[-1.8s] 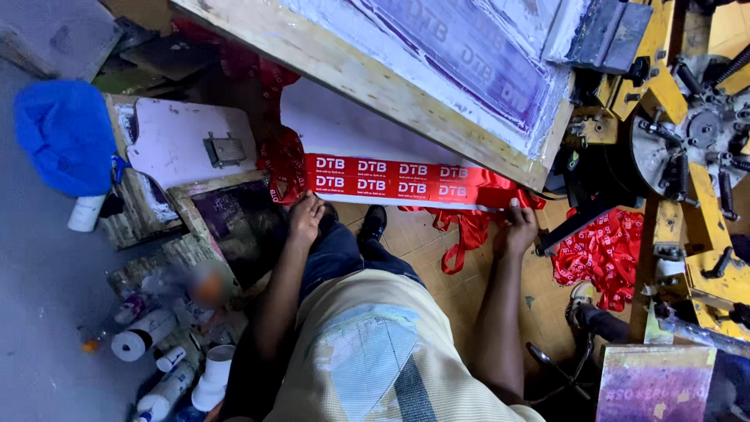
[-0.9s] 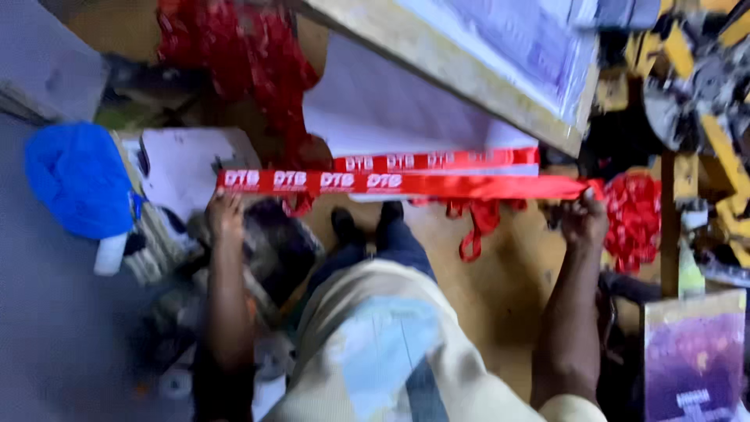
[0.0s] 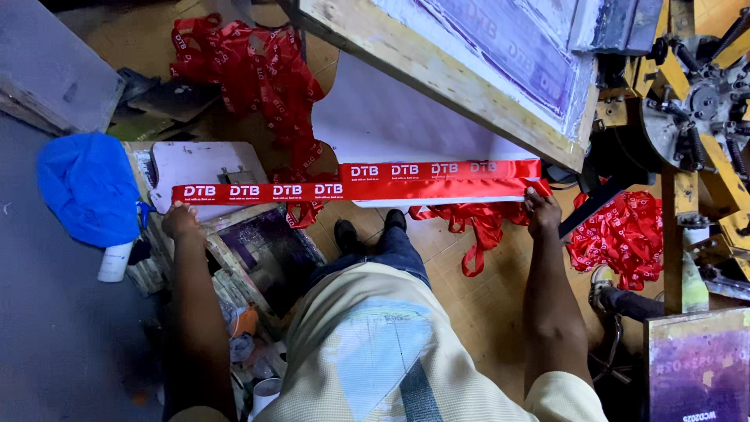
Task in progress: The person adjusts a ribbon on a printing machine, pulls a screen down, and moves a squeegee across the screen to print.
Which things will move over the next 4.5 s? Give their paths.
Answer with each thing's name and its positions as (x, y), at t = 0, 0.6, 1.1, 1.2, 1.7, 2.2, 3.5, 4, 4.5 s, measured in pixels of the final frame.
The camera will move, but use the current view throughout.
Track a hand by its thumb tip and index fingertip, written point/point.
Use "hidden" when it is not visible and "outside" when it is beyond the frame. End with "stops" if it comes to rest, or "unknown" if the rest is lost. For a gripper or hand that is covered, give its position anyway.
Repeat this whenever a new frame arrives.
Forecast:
red satin DTB ribbon: (361, 190) (359, 190) (351, 187) (351, 186) (351, 180) (360, 173) (404, 149) (429, 173) (419, 172)
left hand: (172, 190)/(180, 186) (182, 198)/(197, 192) (164, 197)/(169, 198) (167, 196)/(169, 196) (181, 207)/(179, 200) (233, 195)/(224, 195) (318, 166)/(328, 176) (334, 180)/(328, 180) (334, 186)/(330, 186)
right hand: (528, 186)/(534, 187) (529, 186)/(536, 196) (527, 185)/(534, 195) (527, 185)/(535, 195) (527, 180)/(536, 191) (496, 181)/(511, 187) (497, 154)/(483, 161) (533, 170)/(536, 175) (530, 160)/(519, 157)

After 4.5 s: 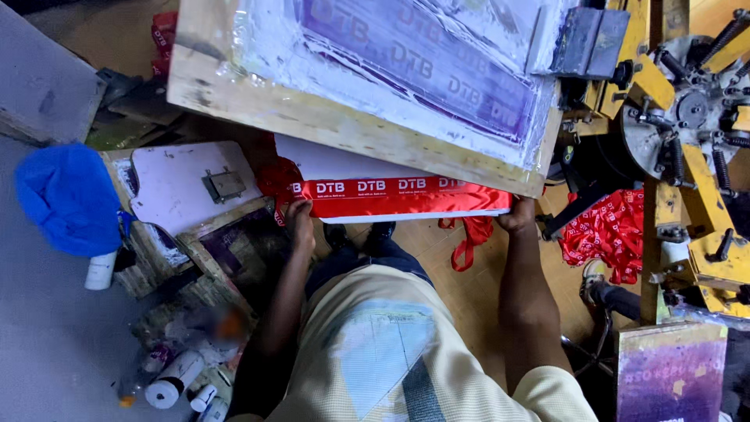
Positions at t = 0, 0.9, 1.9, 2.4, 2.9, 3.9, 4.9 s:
red satin DTB ribbon: (405, 185) (416, 196) (344, 193) (334, 192) (332, 193) (333, 187) (363, 188)
left hand: (312, 199)/(308, 199) (307, 191)/(307, 192) (170, 203)/(172, 202) (151, 203)/(155, 203) (151, 204)/(157, 205) (165, 200)/(165, 197) (309, 213)/(306, 198)
right hand: (506, 177)/(495, 173) (536, 225)/(536, 221) (512, 188)/(522, 191) (511, 186)/(519, 191) (510, 188)/(515, 192) (515, 191)/(534, 191) (409, 201)/(420, 202)

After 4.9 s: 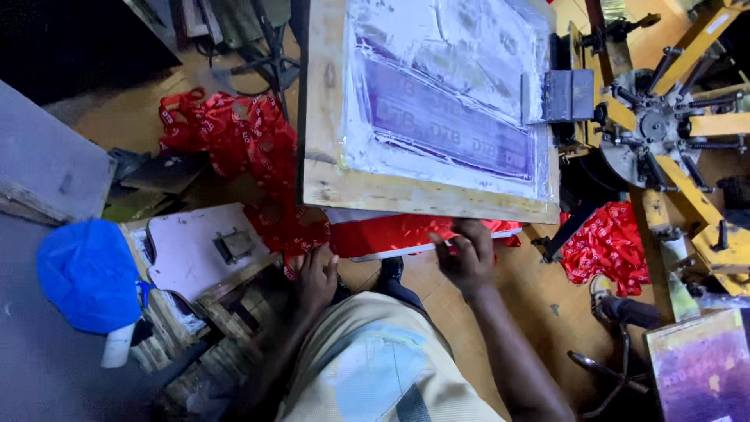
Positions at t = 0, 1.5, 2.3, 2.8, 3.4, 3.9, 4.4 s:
wooden-framed printing screen: (434, 100) (392, 196) (397, 190) stops
dark gray squeegee: (560, 96) (477, 175) (478, 220) (348, 245) (470, 216) (393, 232) (293, 258)
left hand: (337, 256)/(331, 243) (310, 281)/(310, 293) (316, 272)/(320, 284) (319, 272)/(322, 286) (317, 267)/(321, 283) (318, 266)/(320, 283) (304, 274)/(304, 284)
right hand: (437, 233)/(448, 232) (475, 179)/(489, 170) (490, 223)/(497, 220) (363, 260)/(370, 248) (481, 217)/(492, 214) (421, 239)/(424, 233) (332, 264)/(339, 248)

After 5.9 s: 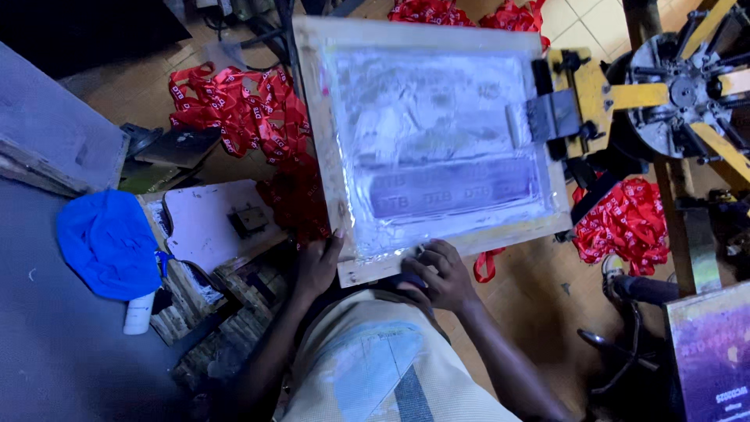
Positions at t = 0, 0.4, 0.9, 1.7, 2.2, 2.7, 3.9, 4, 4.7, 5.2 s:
red satin DTB ribbon: hidden hidden (375, 214) (431, 218) (438, 214) (472, 216) (389, 214) (391, 216) (389, 222) (388, 224)
wooden-framed printing screen: (428, 143) (480, 127) (477, 101) (511, 42) stops
left hand: (340, 232)/(337, 262) (358, 215)/(363, 226) (360, 234)/(359, 245) (367, 222)/(368, 229) (367, 229)/(361, 231) (367, 220)/(365, 217) (215, 241)/(222, 231) (215, 243)/(222, 234) (219, 252)/(228, 246) (207, 254)/(197, 248)
right hand: (406, 278)/(411, 260) (457, 244)/(467, 236) (498, 242)/(513, 214) (541, 207)/(542, 217) (551, 200)/(546, 200) (601, 206)/(601, 204) (550, 187)/(557, 193) stops

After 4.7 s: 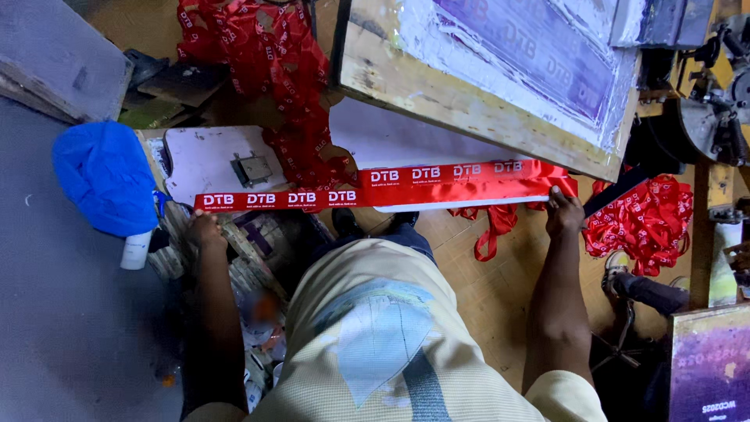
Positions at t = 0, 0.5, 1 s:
left hand: (191, 210)/(199, 205) (181, 209)/(169, 203) (220, 215)/(209, 209)

